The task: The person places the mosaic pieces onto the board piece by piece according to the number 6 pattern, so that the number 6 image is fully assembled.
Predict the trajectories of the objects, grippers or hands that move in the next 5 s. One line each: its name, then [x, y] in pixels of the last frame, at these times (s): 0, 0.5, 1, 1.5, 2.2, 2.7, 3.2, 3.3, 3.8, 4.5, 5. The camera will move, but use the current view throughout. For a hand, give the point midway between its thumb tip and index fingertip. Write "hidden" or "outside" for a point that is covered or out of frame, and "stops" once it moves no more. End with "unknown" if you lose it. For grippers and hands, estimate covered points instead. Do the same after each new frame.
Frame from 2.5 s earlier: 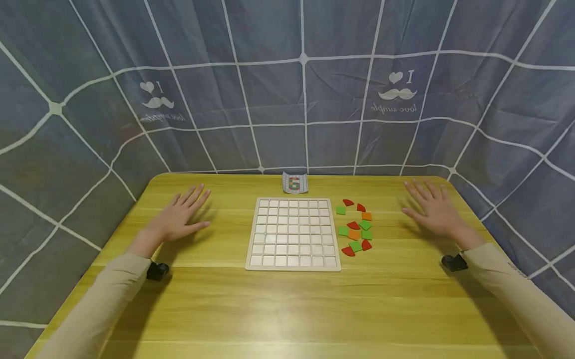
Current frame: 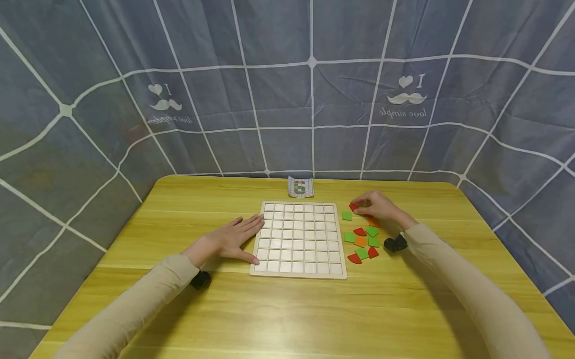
red quarter-circle mosaic piece: [354, 207] [355, 206] [355, 203] [349, 203] [328, 204] [317, 206] [311, 210] [310, 210] [308, 212] stops
right hand: [350, 208] [351, 208] [351, 205] [344, 205] [323, 207] [312, 209] [305, 212] [304, 212] [303, 214] [303, 216] [309, 210]

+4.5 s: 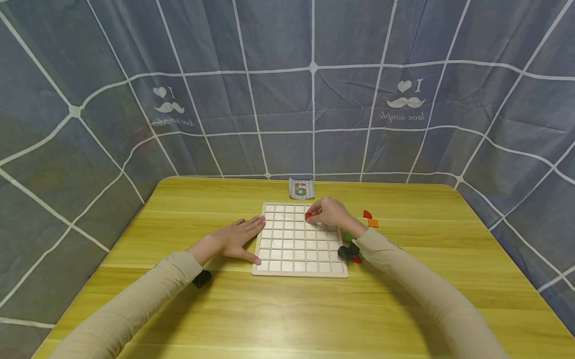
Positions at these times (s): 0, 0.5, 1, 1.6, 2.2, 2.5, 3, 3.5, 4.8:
orange square mosaic piece: [373, 222] [373, 222] [373, 222] [373, 222] [373, 222] [373, 223] [373, 222] [373, 223] [358, 217]
right hand: [304, 219] [310, 213] [330, 210] [359, 212] [371, 219] [373, 222] [373, 224] [373, 225] [357, 219]

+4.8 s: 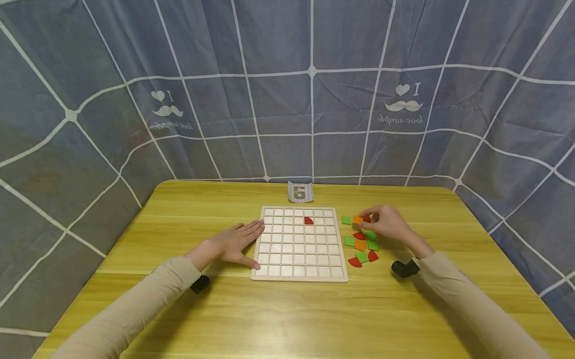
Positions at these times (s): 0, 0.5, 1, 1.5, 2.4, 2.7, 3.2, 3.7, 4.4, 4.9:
orange square mosaic piece: [358, 220] [340, 217] [322, 215] [311, 217] [300, 219] stops
right hand: [357, 222] [339, 220] [320, 218] [309, 218] [298, 220] [298, 220] [297, 221] [296, 221] [312, 214] [336, 211]

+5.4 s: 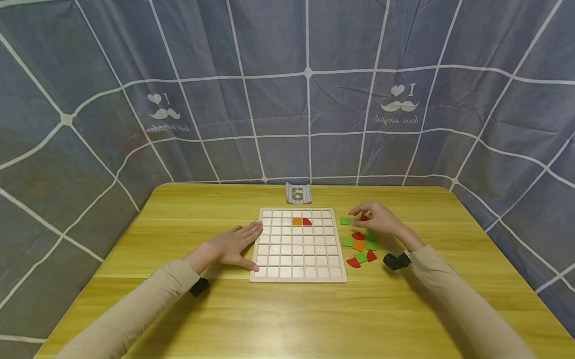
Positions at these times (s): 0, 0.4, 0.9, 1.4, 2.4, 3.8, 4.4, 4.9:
red quarter-circle mosaic piece: [358, 236] [358, 236] [357, 236] [356, 232] [355, 234] [321, 218] [303, 218] [293, 219]
right hand: [348, 220] [356, 232] [355, 236] [351, 234] [354, 235] [320, 220] [303, 220] [292, 220]

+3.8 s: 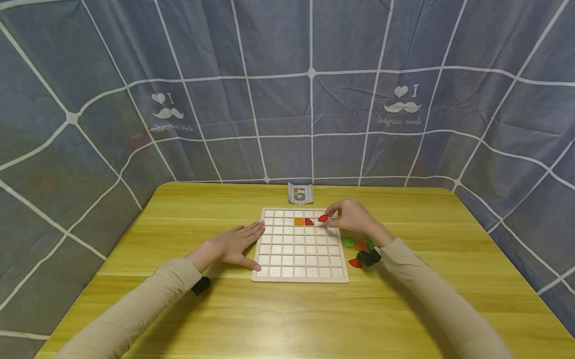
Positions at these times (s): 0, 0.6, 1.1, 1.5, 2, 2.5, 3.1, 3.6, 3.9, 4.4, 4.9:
red quarter-circle mosaic piece: [323, 218] [305, 219] [295, 219] [293, 221] stops
right hand: [323, 221] [305, 220] [294, 220] [292, 221] [289, 222] [288, 222] [290, 221] [307, 215] [320, 214] [338, 217] [346, 222]

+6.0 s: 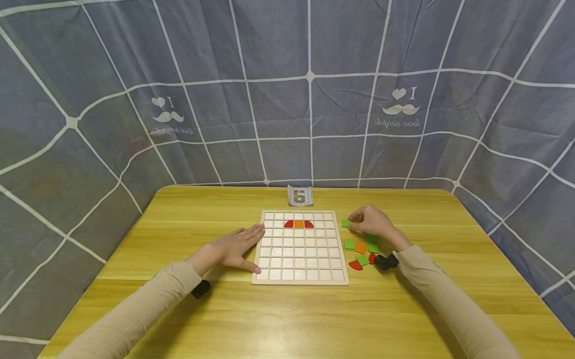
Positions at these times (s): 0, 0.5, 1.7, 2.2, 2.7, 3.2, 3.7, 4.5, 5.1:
green square mosaic piece: [346, 223] [343, 222] [321, 223] [310, 225] [300, 228] [291, 230] stops
right hand: [346, 225] [343, 224] [320, 225] [308, 227] [298, 229] [290, 232] [288, 233] [289, 232] [295, 228]

